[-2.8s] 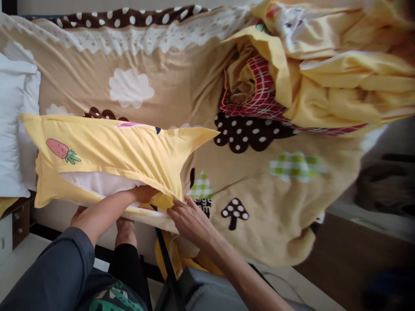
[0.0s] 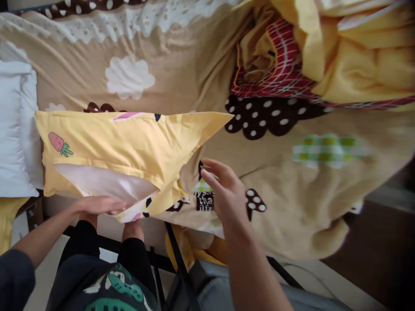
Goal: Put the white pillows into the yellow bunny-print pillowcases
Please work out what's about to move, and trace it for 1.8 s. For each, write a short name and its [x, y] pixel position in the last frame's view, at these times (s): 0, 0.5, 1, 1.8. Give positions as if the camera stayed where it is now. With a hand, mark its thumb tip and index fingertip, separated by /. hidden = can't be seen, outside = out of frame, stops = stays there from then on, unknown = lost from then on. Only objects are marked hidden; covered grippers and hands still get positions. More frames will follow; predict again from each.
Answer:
white pillow in yellow bunny-print pillowcase: [117, 161] [145, 165] [124, 127] [120, 147]
left hand: [129, 211]/[129, 215] [56, 174]/[53, 181] [104, 159]/[100, 134] [68, 152]/[73, 153]
right hand: [199, 172]/[200, 163] [225, 169]/[211, 179] unknown

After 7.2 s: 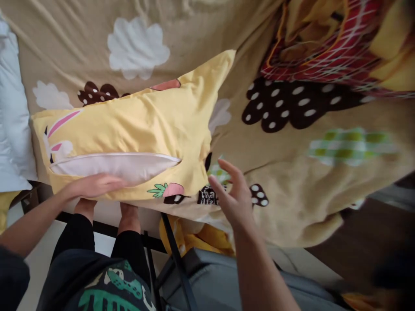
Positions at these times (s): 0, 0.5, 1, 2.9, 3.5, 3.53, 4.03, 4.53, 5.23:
white pillow in yellow bunny-print pillowcase: [126, 143] [127, 151] [133, 156] hidden [103, 157] [104, 156] [106, 164] [108, 175] [116, 167]
left hand: [126, 187]/[124, 185] [40, 165]/[37, 159] unknown
right hand: [204, 177]/[211, 162] [203, 174]/[205, 188] [221, 160]/[211, 172] [223, 207]/[223, 200] [133, 154]/[143, 140] [143, 155]/[154, 143] [201, 181]/[190, 175] [226, 189]/[213, 188] [154, 165]/[159, 149]

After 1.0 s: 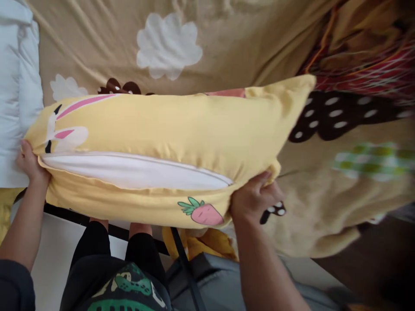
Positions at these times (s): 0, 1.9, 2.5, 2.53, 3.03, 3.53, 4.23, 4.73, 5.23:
white pillow in yellow bunny-print pillowcase: [152, 157] hidden [124, 157] [125, 156] [129, 165] [136, 177] [142, 169] [145, 163] [152, 156]
right hand: [259, 170]/[245, 181] [261, 220]/[254, 211] [157, 156]/[168, 141] [168, 158]/[179, 146] [230, 189]/[213, 182] [269, 201]/[246, 198] [187, 170]/[192, 153] [195, 141]/[202, 128] [206, 139]/[216, 125]

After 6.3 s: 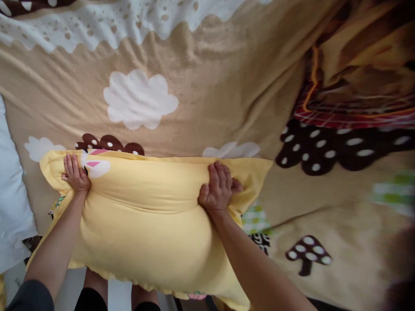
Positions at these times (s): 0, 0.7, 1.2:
white pillow in yellow bunny-print pillowcase: [148, 223] [146, 230] [136, 203]
left hand: [81, 168]/[73, 155] [51, 199]/[58, 195] [77, 201]/[63, 178]

